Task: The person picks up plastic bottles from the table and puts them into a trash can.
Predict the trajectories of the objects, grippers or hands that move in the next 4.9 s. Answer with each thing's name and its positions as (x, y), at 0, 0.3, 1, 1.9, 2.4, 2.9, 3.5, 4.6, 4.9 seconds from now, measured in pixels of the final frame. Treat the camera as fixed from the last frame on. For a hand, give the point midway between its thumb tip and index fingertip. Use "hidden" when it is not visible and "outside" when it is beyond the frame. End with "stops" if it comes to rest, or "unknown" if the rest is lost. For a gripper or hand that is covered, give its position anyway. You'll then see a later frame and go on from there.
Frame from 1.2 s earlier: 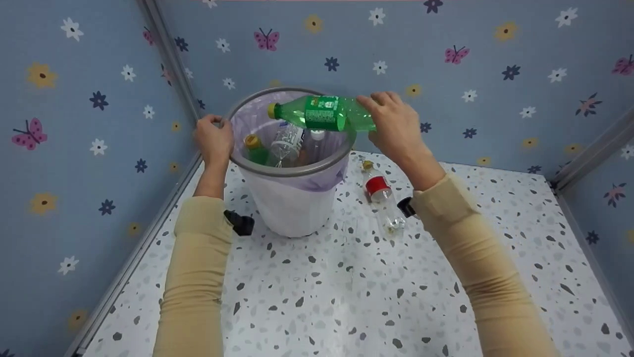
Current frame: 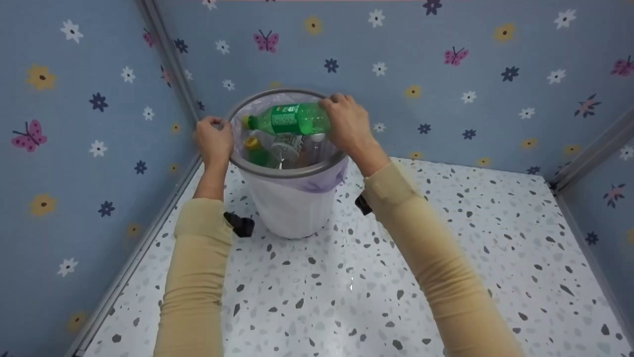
right hand: (320, 114) (317, 112) (334, 106) (373, 153) (384, 182) (386, 201) (387, 209) (391, 210) (395, 206)

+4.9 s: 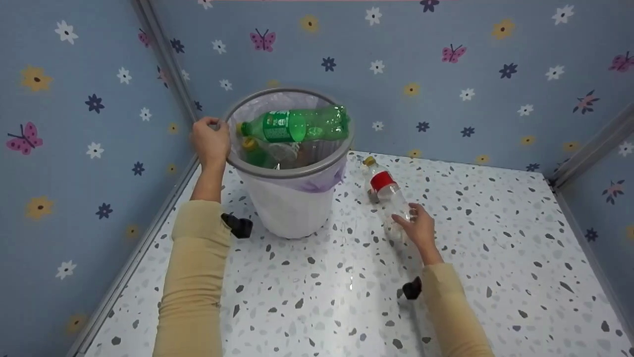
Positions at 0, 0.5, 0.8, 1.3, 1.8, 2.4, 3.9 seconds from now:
clear bottle with red label: (389, 193) (396, 177) (400, 165) (403, 148) (397, 132) (367, 122) (309, 146)
right hand: (394, 205) (404, 191) (409, 182) (416, 172) (416, 160) (393, 149) (332, 140)

